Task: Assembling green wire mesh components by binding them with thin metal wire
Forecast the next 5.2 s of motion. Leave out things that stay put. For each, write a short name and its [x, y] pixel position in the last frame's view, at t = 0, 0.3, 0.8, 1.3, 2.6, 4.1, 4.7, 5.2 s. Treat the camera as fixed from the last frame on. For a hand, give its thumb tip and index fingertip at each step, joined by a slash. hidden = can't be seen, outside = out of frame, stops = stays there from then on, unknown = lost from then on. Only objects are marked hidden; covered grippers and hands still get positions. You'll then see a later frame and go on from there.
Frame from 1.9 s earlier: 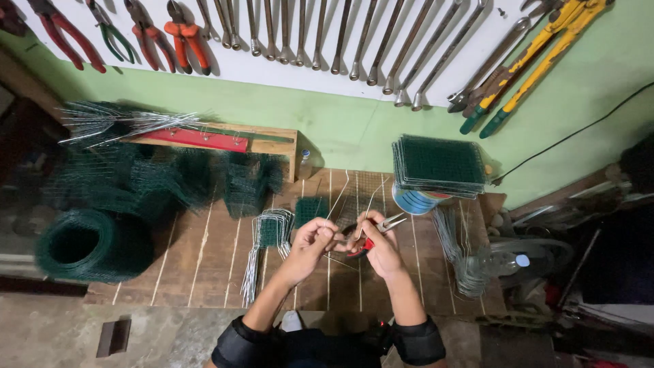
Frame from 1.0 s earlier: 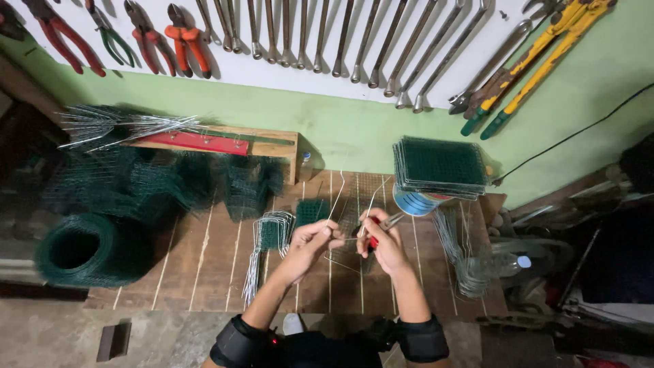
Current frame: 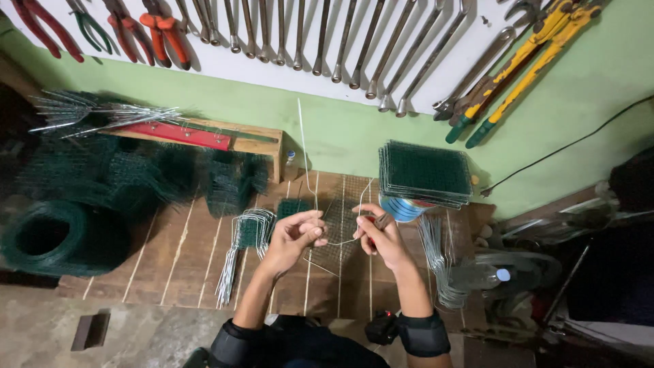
bent silver wire frame: [335, 215] [339, 217] [336, 214] [338, 219] [326, 223] [234, 209] [240, 209] [250, 212]
red-handled long-nose pliers: [378, 225] [381, 229] [378, 227] [371, 231] [364, 225] [313, 213] [310, 211] [323, 208]
left hand: [318, 230]/[321, 214] [321, 228]/[322, 214] [317, 227]/[318, 207] [324, 233]/[324, 205] [307, 240]/[310, 212] [231, 231]/[227, 203] [236, 236]/[233, 209] [243, 234]/[238, 209]
right hand: [362, 218]/[354, 212] [363, 225]/[358, 219] [361, 224]/[353, 212] [353, 229]/[348, 219] [352, 213]/[347, 210] [300, 228]/[308, 193] [300, 221]/[308, 189] [311, 202]/[312, 195]

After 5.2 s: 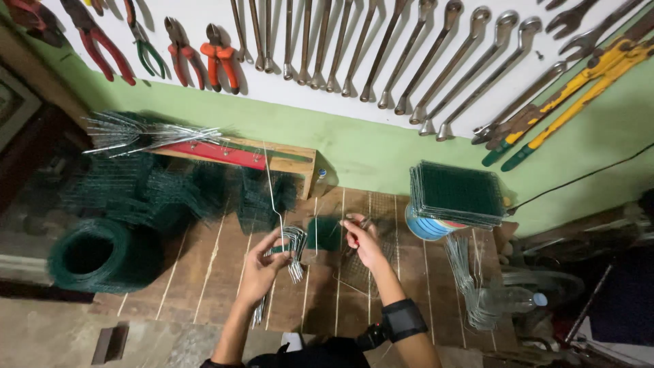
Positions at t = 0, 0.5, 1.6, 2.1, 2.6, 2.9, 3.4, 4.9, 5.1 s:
bent silver wire frame: [292, 233] [316, 245] [324, 240] [327, 237] [323, 243] [325, 246] [332, 249] [345, 248] [334, 247]
red-handled long-nose pliers: [359, 230] [388, 238] [369, 248] [371, 246] [368, 254] [369, 257] [371, 260] [377, 252] [374, 253]
small green mesh square: [327, 231] [380, 218] [333, 245] [334, 245] [329, 250] [330, 253] [334, 254] [346, 255] [336, 255]
left hand: [286, 255]/[281, 229] [293, 252]/[290, 232] [314, 255]/[321, 242] [314, 257]/[317, 234] [306, 255]/[310, 241] [307, 251]/[312, 241] [317, 258]/[321, 245] [324, 263]/[333, 246] [315, 251]/[322, 237]
right hand: [347, 223]/[348, 217] [392, 231]/[388, 229] [354, 242]/[348, 244] [357, 238]/[354, 239] [352, 249]/[346, 251] [352, 251]/[350, 255] [355, 256]/[353, 264] [359, 248]/[359, 243] [355, 249]/[362, 253]

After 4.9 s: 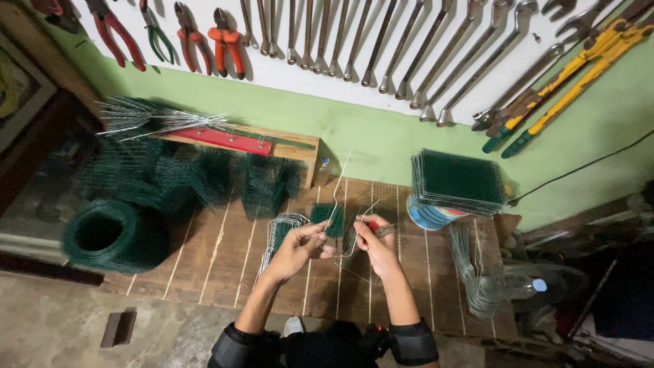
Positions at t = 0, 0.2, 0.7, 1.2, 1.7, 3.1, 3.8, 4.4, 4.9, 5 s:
bent silver wire frame: [343, 225] [332, 223] [332, 212] [331, 210] [340, 201] [351, 200] [351, 201] [355, 201] [359, 205] [359, 206]
red-handled long-nose pliers: [374, 229] [371, 231] [372, 227] [373, 227] [381, 226] [403, 220] [402, 221] [405, 221] [408, 224] [408, 226]
small green mesh square: [343, 229] [333, 229] [338, 224] [336, 223] [350, 220] [367, 218] [367, 218] [370, 215] [375, 217] [375, 217]
left hand: [322, 237]/[331, 222] [313, 226]/[321, 213] [342, 230]/[314, 191] [336, 223]/[313, 189] [352, 226]/[350, 205] [365, 220]/[351, 191] [365, 218]/[350, 190] [365, 222]/[351, 192] [367, 226]/[357, 196] [366, 226]/[356, 196]
right hand: [357, 225]/[357, 221] [353, 226]/[360, 230] [361, 214]/[363, 220] [357, 216]/[361, 220] [362, 217]/[367, 221] [386, 213]/[380, 209] [387, 212]/[381, 208] [388, 214]/[385, 210] stops

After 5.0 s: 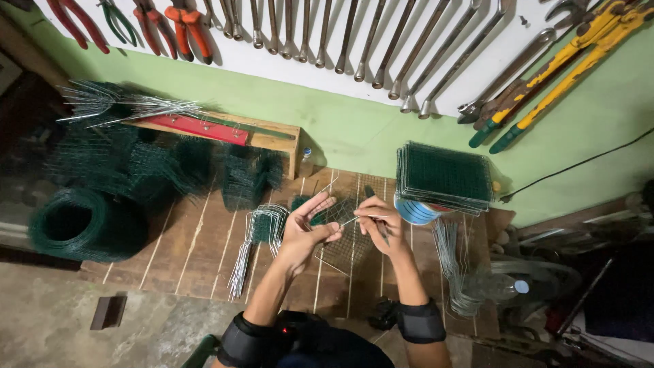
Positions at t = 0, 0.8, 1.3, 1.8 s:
red-handled long-nose pliers: [380, 225] [377, 224] [373, 229] [366, 231]
left hand: [334, 226]/[326, 194] [338, 230]/[328, 195] [338, 230]/[338, 210] [328, 227]/[309, 188]

